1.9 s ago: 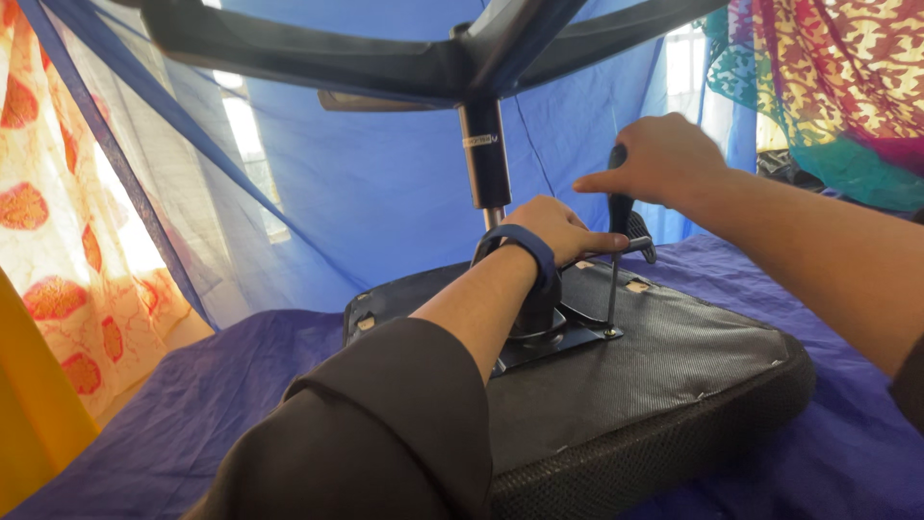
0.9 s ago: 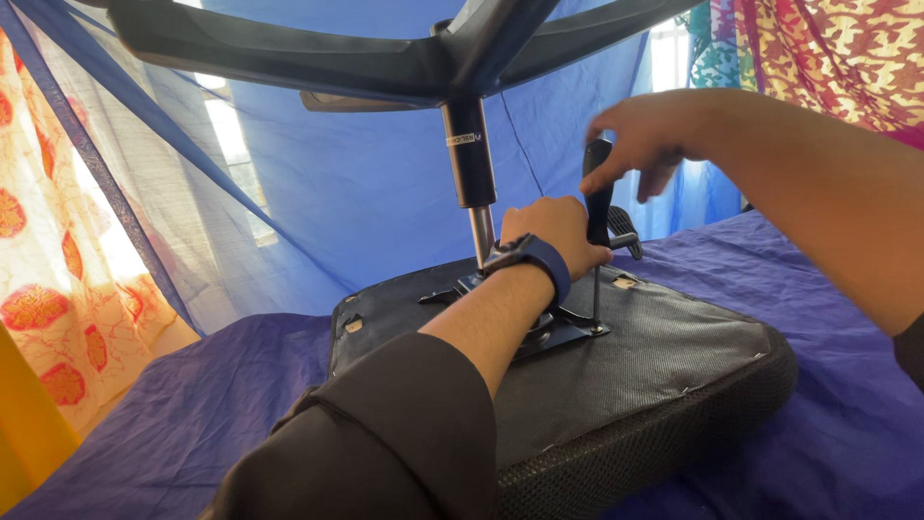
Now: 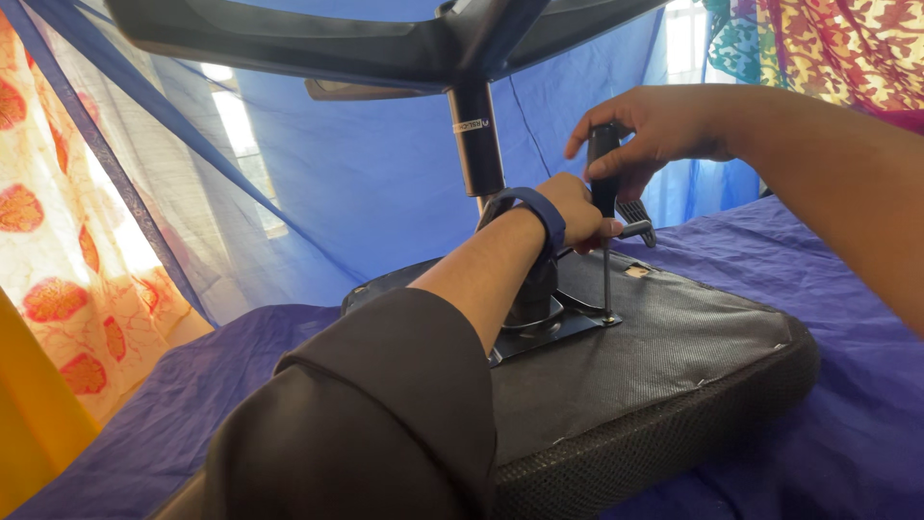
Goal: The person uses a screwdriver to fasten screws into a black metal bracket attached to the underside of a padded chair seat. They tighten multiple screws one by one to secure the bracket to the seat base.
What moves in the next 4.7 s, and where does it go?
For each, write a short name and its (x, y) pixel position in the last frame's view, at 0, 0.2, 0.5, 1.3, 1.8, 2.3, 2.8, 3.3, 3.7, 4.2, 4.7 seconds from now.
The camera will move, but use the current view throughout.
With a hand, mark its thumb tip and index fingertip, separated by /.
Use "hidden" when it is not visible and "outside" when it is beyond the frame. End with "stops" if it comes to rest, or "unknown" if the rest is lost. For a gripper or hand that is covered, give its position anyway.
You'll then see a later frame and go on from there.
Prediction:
black-handled screwdriver: (605, 209) (614, 202) (601, 204) (609, 205) (610, 206) (606, 160) (598, 165) (564, 169) (534, 157) (491, 226) (502, 234)
left hand: (625, 228)/(600, 242) (635, 226)/(597, 228) (616, 224)/(597, 225) (623, 223)/(597, 237) (643, 230)/(605, 185) (642, 182)/(589, 195) (532, 270)/(497, 239) (482, 329)/(495, 293) (450, 331)/(447, 315) (449, 329)/(443, 328) (484, 342)/(480, 331)
right hand: (594, 177)/(578, 162) (583, 173)/(629, 168) (573, 161)/(570, 134) (596, 169)/(584, 141) (576, 184)/(616, 153) (587, 118)/(642, 122) (568, 119)/(617, 126) (528, 121)/(578, 123) (498, 98)/(539, 102) (464, 179)/(494, 173) (475, 179)/(499, 189)

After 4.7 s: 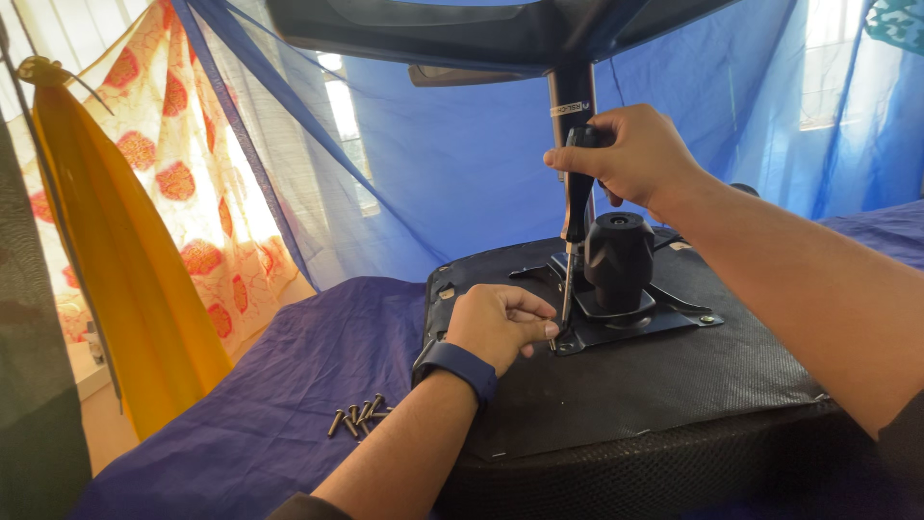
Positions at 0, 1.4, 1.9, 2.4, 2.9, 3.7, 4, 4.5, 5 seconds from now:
black-handled screwdriver: (576, 220) (584, 207) (579, 213) (577, 213) (569, 216) (548, 221) stops
metal screw: (553, 342) (559, 342) (561, 345) (563, 345) (564, 343) (566, 339) (569, 338) (576, 336) hidden
left hand: (552, 330)/(548, 318) (554, 346)/(562, 329) (558, 335)/(559, 327) (564, 340)/(565, 335) (560, 336)/(572, 322) (558, 335)/(561, 312) (564, 338)/(567, 325) (566, 340)/(572, 326) (570, 335)/(577, 316)
right hand: (549, 162)/(574, 173) (558, 148)/(596, 160) (553, 151)/(574, 159) (549, 156)/(572, 155) (533, 167)/(556, 161) (511, 228)/(542, 183) (510, 221)/(532, 185) (513, 218)/(535, 185) (514, 219)/(537, 194)

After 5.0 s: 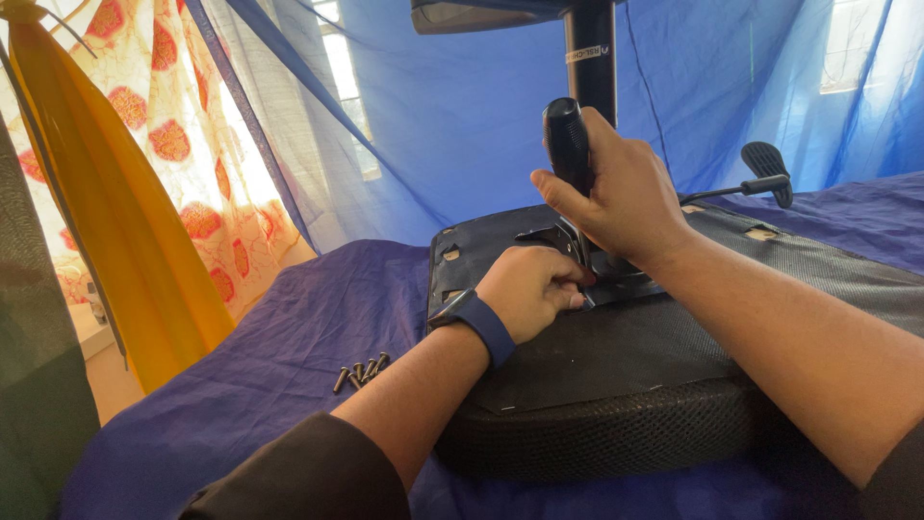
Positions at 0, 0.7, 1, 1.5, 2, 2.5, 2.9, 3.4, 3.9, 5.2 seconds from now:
black-handled screwdriver: (575, 176) (568, 180) (568, 184) (565, 184) (569, 184) (585, 165) (587, 162) (569, 174) (569, 182) (540, 194)
left hand: (581, 299)/(589, 281) (574, 303)/(582, 293) (578, 306)/(588, 294) (573, 292)/(574, 288) (580, 301)/(587, 296) (571, 305)/(581, 294) (566, 310)/(569, 299) (564, 309)/(570, 297) (564, 310)/(570, 298) (567, 258)/(578, 255)
right hand: (532, 176)/(557, 151) (535, 181)/(564, 160) (536, 185)/(564, 169) (534, 187)/(564, 171) (535, 186)/(566, 178) (551, 134)/(568, 131) (550, 129)/(564, 128) (528, 155)/(547, 153) (525, 158)/(550, 157) (511, 147)/(479, 108)

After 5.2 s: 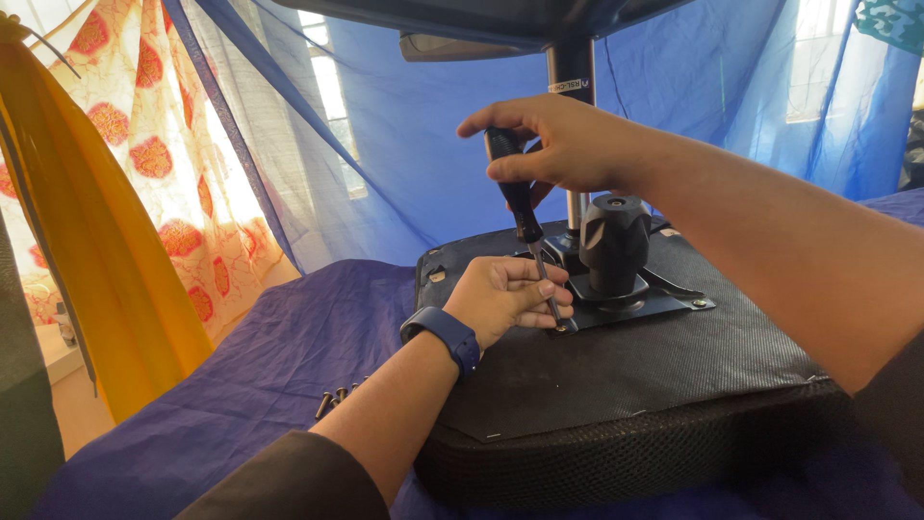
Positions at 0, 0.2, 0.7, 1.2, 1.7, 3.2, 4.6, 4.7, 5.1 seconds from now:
black-handled screwdriver: (524, 220) (531, 219) (526, 219) (526, 222) (562, 214) (550, 214) (543, 214) (539, 214) (530, 219)
left hand: (552, 281)/(563, 278) (556, 284)/(551, 283) (555, 282)/(563, 284) (554, 274)/(560, 290) (571, 284)/(563, 281) (563, 279)/(565, 282) (562, 286)/(554, 287) (556, 281)/(556, 288) (554, 278)/(548, 283)
right hand: (495, 174)/(463, 136) (494, 186)/(487, 156) (492, 171)/(472, 150) (461, 167)/(520, 160) (506, 175)/(565, 117) (508, 162)/(580, 140) (490, 169)/(558, 154) (498, 171)/(539, 160) (503, 177)/(524, 131)

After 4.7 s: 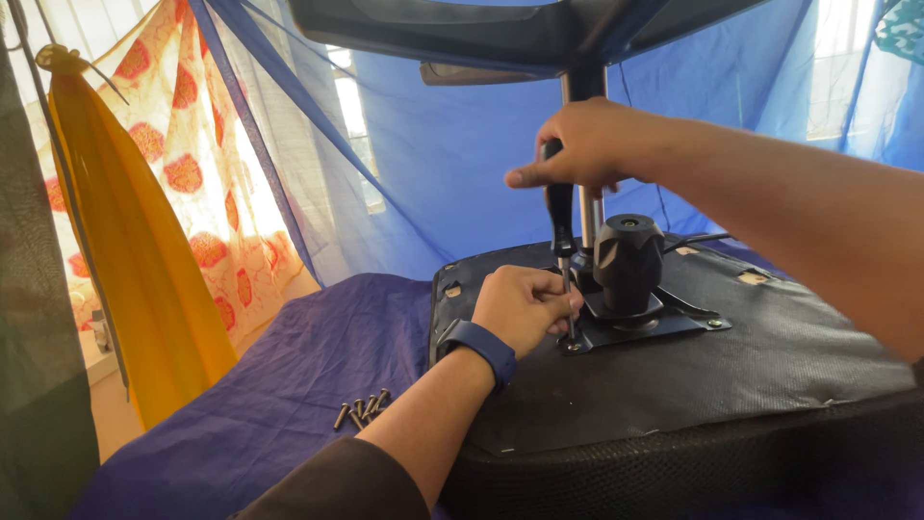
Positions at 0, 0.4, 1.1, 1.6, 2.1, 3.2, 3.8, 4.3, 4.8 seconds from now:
right hand: (521, 190)/(562, 178) (527, 195)/(547, 151) (537, 166)/(600, 160) (543, 169)/(571, 160) (541, 175)/(554, 169) (535, 173)/(550, 148) (521, 191)/(538, 150) (526, 189)/(510, 153) (532, 180)/(571, 169)

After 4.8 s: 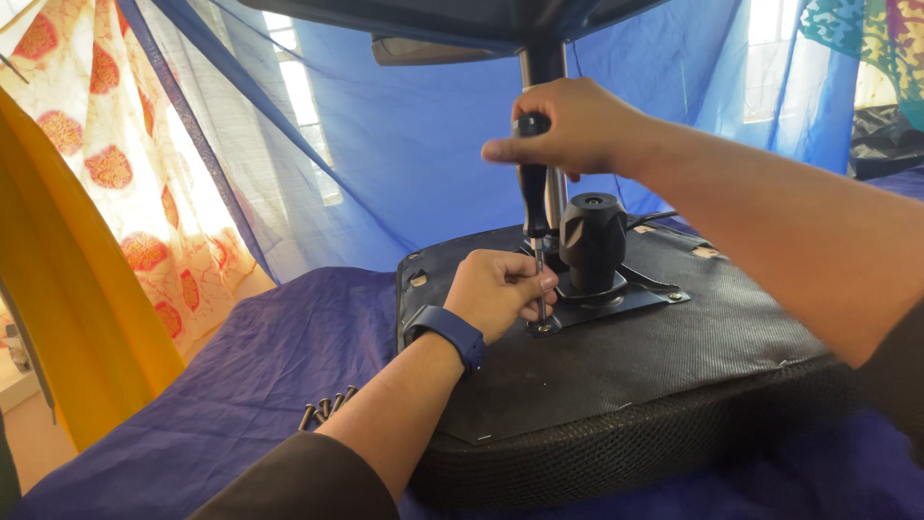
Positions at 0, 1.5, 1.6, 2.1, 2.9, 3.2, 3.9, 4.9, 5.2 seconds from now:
black-handled screwdriver: (536, 214) (548, 255) (551, 248) (528, 233) (529, 250) (532, 248) (523, 245) (519, 237) (514, 204)
black padded office chair seat with base: (618, 312) (639, 325) (643, 323) (665, 320) stops
metal screw: (544, 326) (630, 331) stops
metal screw: hidden hidden hidden (385, 417) (376, 420) (383, 351) (459, 329) (477, 334) (478, 320)
left hand: (552, 273)/(553, 287) (449, 307)/(426, 361) (466, 326)/(446, 376) (428, 328)/(414, 374) (364, 426)/(375, 405) (381, 352)/(383, 336) (447, 329)/(464, 317) (484, 323)/(478, 298) (484, 324)/(475, 305)
right hand: (500, 161)/(537, 151) (496, 230)/(482, 181) (499, 225)/(483, 178) (491, 185)/(486, 170) (525, 185)/(530, 209) (528, 182)/(530, 205) (522, 179)/(521, 203) (518, 170)/(516, 190) (530, 135)/(523, 145)

